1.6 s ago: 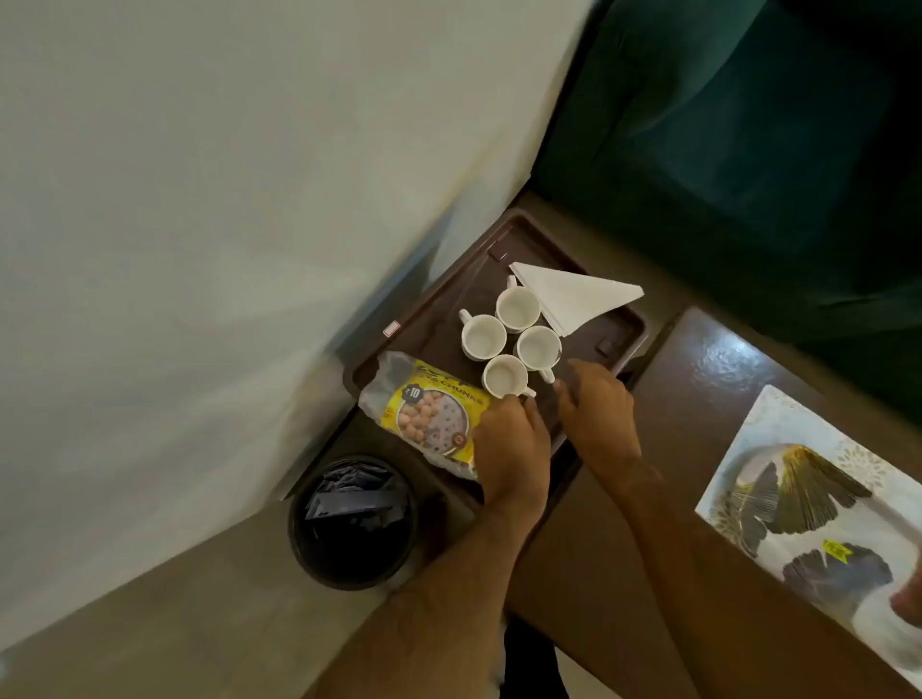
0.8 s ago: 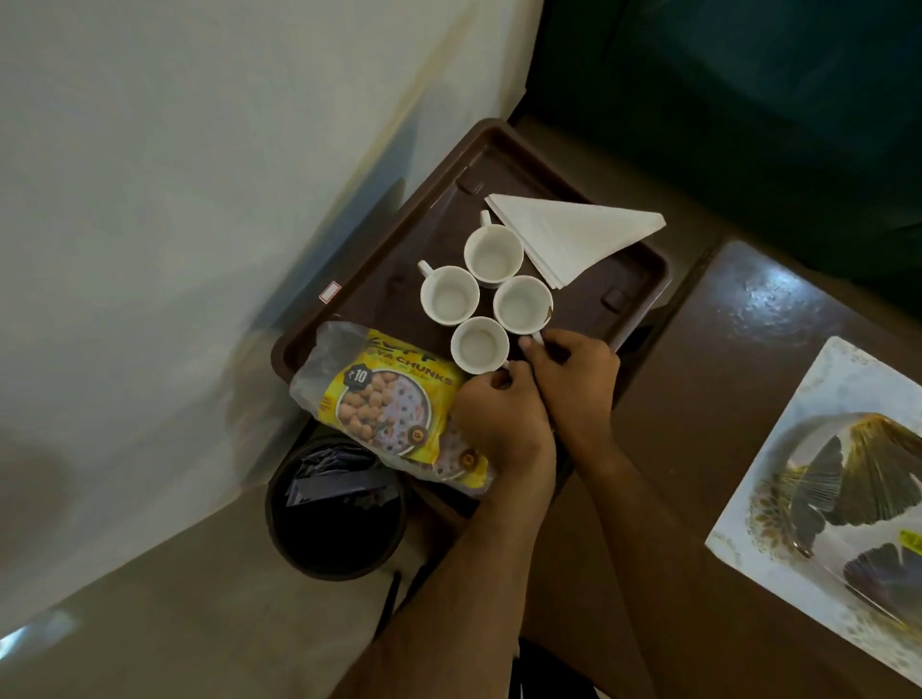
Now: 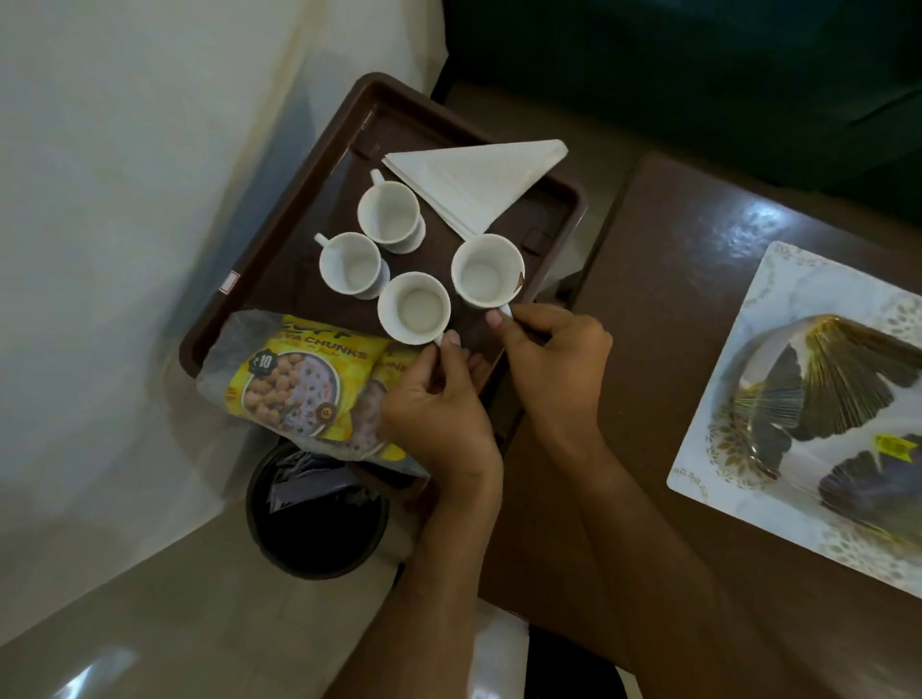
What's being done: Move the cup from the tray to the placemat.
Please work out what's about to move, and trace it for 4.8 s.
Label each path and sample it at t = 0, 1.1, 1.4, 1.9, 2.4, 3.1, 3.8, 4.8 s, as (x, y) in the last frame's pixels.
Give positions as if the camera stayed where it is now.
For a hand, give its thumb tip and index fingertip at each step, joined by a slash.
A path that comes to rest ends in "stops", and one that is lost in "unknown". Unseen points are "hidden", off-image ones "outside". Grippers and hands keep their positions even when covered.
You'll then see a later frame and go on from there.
white cup: (413, 308) (834, 437) (845, 453) (846, 455) (837, 452) (841, 452) (851, 460) (851, 460)
white cup: (487, 271) outside outside outside outside outside outside outside
left hand: (445, 340)/(454, 334) (855, 485)/(858, 486) (871, 500)/(867, 508) (889, 506)/(875, 512) (883, 504)/(865, 506) (900, 511)/(866, 510) (744, 415)/(711, 341) (377, 289)/(330, 223)
right hand: (498, 311)/(496, 308) outside outside outside outside outside (796, 420)/(886, 383) (421, 261)/(388, 179)

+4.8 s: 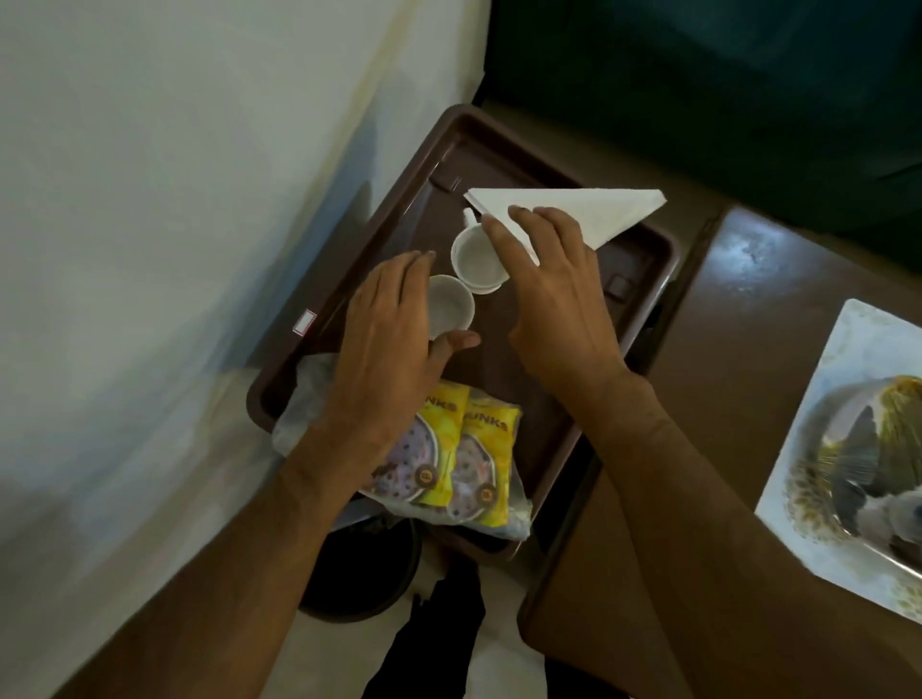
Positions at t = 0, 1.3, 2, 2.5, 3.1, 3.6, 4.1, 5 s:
white cup: (448, 307) (483, 319) (550, 312) (770, 359) outside outside outside outside
white cup: (480, 257) (548, 298) (627, 311) (843, 363) outside outside outside outside
left hand: (477, 336)/(424, 260) (459, 343)/(449, 348) (559, 355)/(549, 356) (791, 414)/(774, 401) outside outside outside outside
right hand: (526, 307)/(502, 219) (581, 332)/(578, 318) (638, 355)/(644, 349) (868, 415)/(873, 410) outside outside outside outside

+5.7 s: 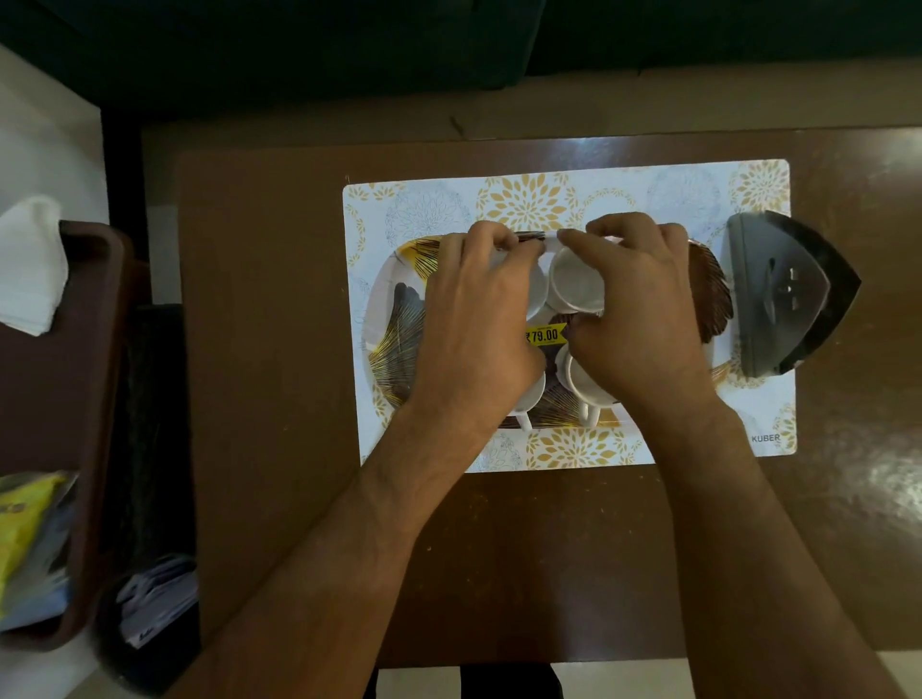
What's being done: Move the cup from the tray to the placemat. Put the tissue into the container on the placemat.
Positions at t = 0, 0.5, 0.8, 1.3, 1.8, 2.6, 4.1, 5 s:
white cup: (532, 393) (532, 393) (532, 393) (532, 393) (532, 393) (504, 358) (510, 352) (510, 352)
white cup: (583, 380) (583, 380) (583, 380) (583, 380) (583, 380) (596, 364) hidden hidden
white cup: (534, 290) (519, 281) (514, 277) (508, 277) stops
left hand: (524, 336)/(534, 238) (534, 315)/(492, 230) (542, 309)/(484, 225) (542, 303)/(485, 239) (533, 390)/(461, 331) (534, 389)/(480, 330) (383, 350)/(322, 287) outside
right hand: (582, 315)/(571, 229) (571, 305)/(626, 217) (561, 306)/(633, 214) (560, 300)/(638, 214) (568, 389)/(645, 333) (576, 388)/(631, 334) (441, 338)/(522, 270) outside

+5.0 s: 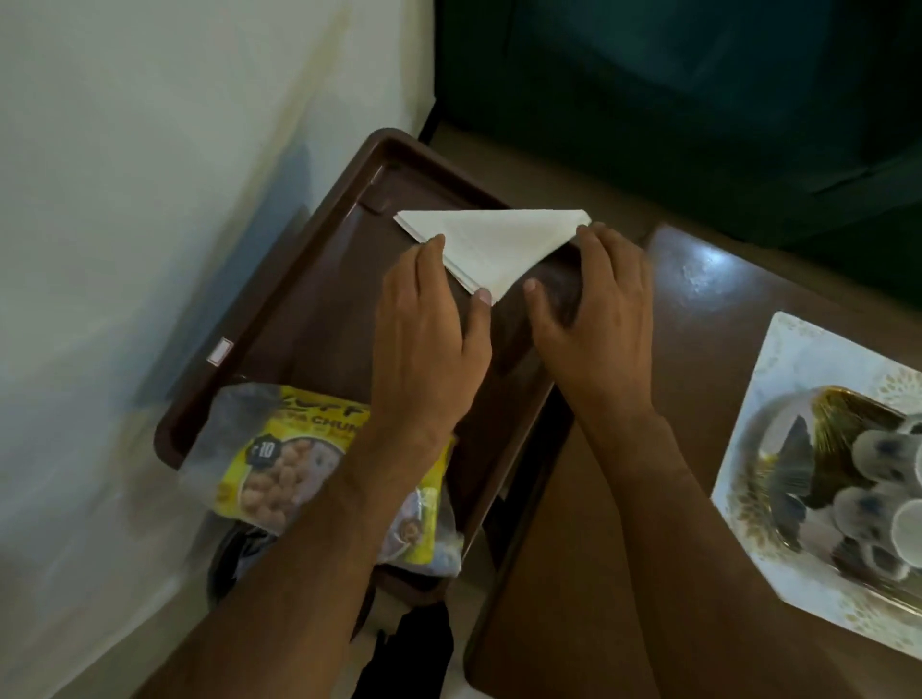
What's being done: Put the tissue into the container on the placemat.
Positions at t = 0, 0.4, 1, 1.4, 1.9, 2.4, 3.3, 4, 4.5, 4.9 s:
folded white tissue: (494, 244) (502, 247) (521, 268) (534, 282) (621, 378) (795, 483) outside outside outside outside
left hand: (481, 287)/(436, 236) (467, 228)/(445, 193) (502, 267)/(496, 231) (531, 273)/(529, 237) (618, 345)/(626, 341) (824, 441)/(813, 447) outside outside outside outside
right hand: (531, 285)/(584, 230) (547, 218)/(595, 179) (557, 229)/(590, 178) (568, 260)/(594, 230) (656, 379)/(680, 325) (860, 490)/(912, 437) outside outside outside outside

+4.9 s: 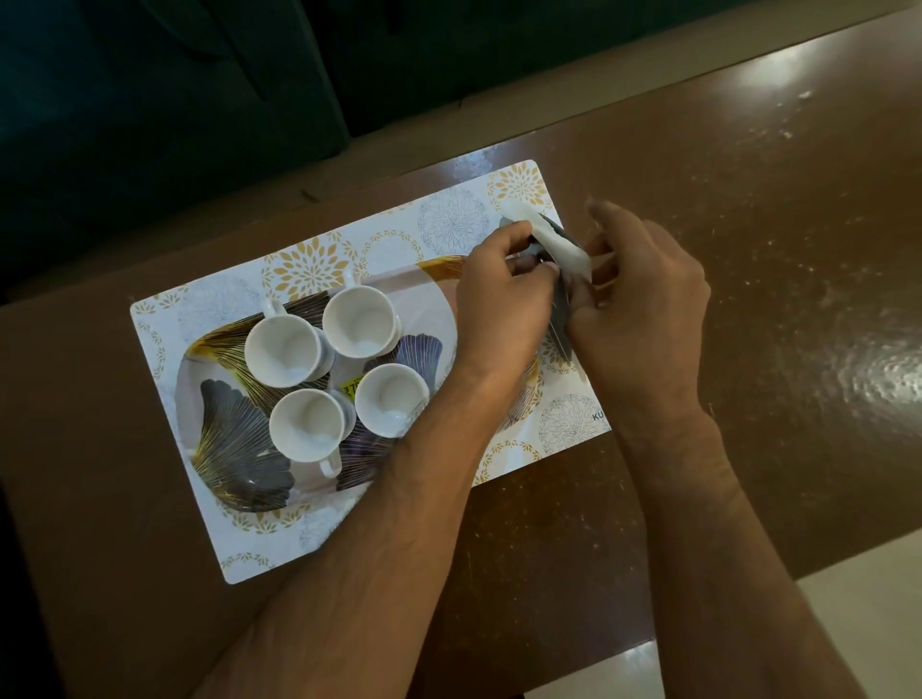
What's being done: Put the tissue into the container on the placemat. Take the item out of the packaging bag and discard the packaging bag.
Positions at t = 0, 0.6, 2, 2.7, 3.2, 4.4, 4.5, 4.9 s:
folded white tissue: (555, 244) (482, 261) hidden hidden hidden hidden hidden hidden
left hand: (539, 271)/(537, 223) (444, 305)/(408, 239) outside outside outside outside outside outside
right hand: (580, 281)/(596, 209) (468, 300)/(496, 231) outside outside outside outside outside outside

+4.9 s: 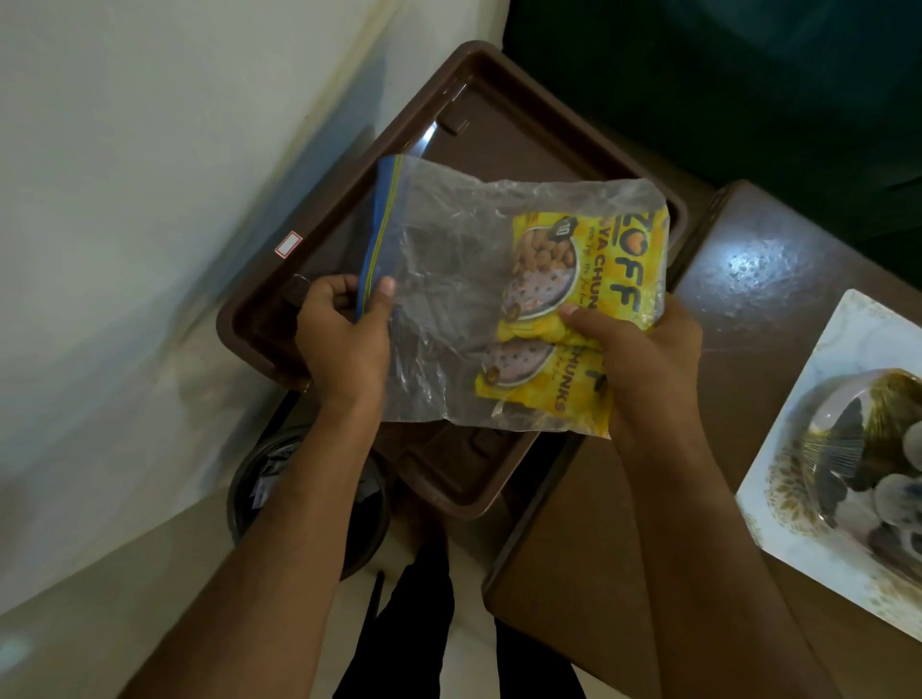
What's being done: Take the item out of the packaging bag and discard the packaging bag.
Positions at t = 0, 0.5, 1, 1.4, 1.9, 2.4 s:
clear zip bag with blue seal: (511, 300) (515, 266) (501, 250) (524, 253) (576, 280) (549, 286)
yellow soya chunk packets: (572, 314) (571, 293) (534, 271) (542, 262) (538, 281) (517, 276)
left hand: (388, 278)/(365, 284) (521, 335)/(481, 294) (547, 363)/(536, 330) (541, 326)/(548, 308) (605, 361)/(621, 317) (585, 355)/(569, 292)
right hand: (566, 314)/(592, 293) (591, 273)/(588, 278) (580, 286)/(586, 300) (687, 250)/(615, 259) (726, 242)/(671, 243) (616, 293)/(596, 292)

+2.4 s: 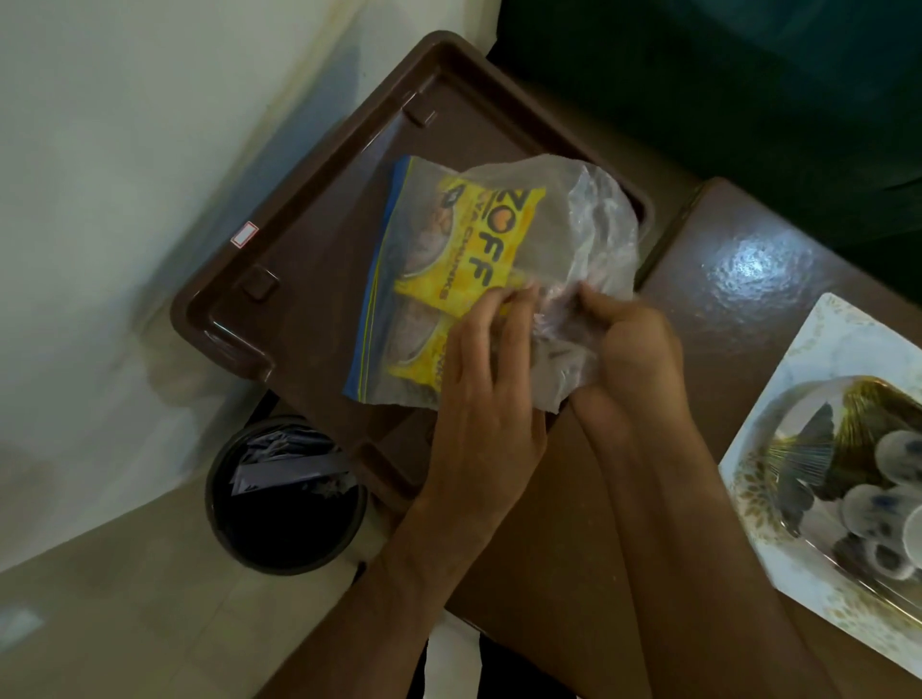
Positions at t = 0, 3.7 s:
clear zip bag with blue seal: (493, 281) (550, 251)
yellow soya chunk packets: (461, 271) (416, 167)
right hand: (569, 291)/(553, 290) (538, 389)/(581, 313)

